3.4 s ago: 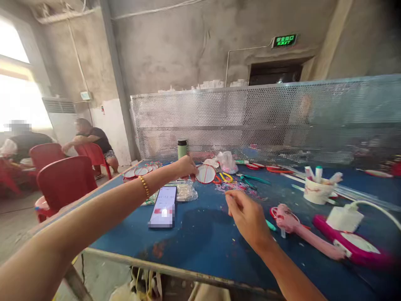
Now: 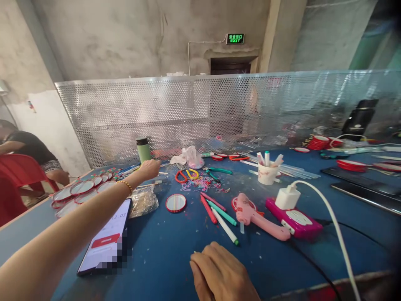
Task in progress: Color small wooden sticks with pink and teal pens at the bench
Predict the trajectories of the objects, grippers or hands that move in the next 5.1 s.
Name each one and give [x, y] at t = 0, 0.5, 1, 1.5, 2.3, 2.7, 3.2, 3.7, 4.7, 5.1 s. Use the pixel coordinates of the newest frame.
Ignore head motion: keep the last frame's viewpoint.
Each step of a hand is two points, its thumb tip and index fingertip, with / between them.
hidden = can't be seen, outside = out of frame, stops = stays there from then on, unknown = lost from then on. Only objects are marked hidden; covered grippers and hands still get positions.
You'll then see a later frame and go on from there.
flat wooden craft stick: hidden hidden [183, 215] [185, 214] [192, 234] [191, 229] [196, 244] stops
pink marker pen: [209, 210] [209, 210] [207, 205] [206, 199] [230, 210] [227, 216] [229, 240] [230, 242] [228, 244] [227, 244]
left hand: [157, 169]/[158, 167] [182, 194]/[183, 195] [186, 213]/[188, 205] [187, 212]/[189, 202] [204, 220]/[201, 224] [199, 217]/[202, 225] [207, 224]/[207, 241] [207, 225]/[210, 248] [210, 232]/[208, 247] [210, 230]/[208, 247]
right hand: [199, 258]/[195, 271] [208, 253]/[201, 265] [206, 199]/[206, 204] [199, 190]/[196, 190] [211, 195]/[212, 197] [212, 206]/[212, 199] [207, 222]/[207, 228] [208, 221]/[209, 230] [206, 225]/[207, 234] [205, 223]/[205, 232]

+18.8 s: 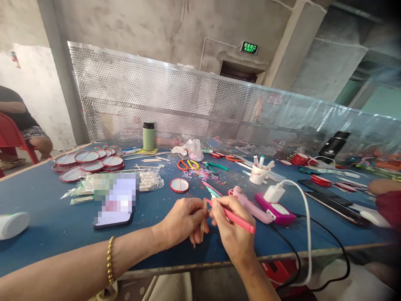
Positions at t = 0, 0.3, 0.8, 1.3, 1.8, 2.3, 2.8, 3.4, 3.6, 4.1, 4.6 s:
flat wooden craft stick: [203, 221] [203, 221] [203, 220] [203, 221] [201, 219] [192, 222] [187, 229] [189, 231] stops
pink marker pen: [231, 217] [231, 217] [232, 217] [231, 217] [230, 214] [229, 215] [223, 225] [222, 225] [220, 224] stops
left hand: [212, 211]/[207, 223] [213, 211]/[207, 223] [213, 210]/[207, 223] [212, 210]/[207, 224] [215, 209]/[207, 222] [199, 213]/[198, 222] [194, 213]/[195, 229] [195, 215]/[197, 226] [195, 215]/[194, 230] [196, 216]/[194, 232] [197, 215]/[194, 234]
right hand: [214, 200]/[213, 210] [215, 201]/[213, 210] [216, 200]/[214, 210] [216, 200]/[214, 210] [214, 200]/[213, 210] [214, 199]/[212, 208] [207, 208]/[202, 212] [206, 208]/[200, 214] stops

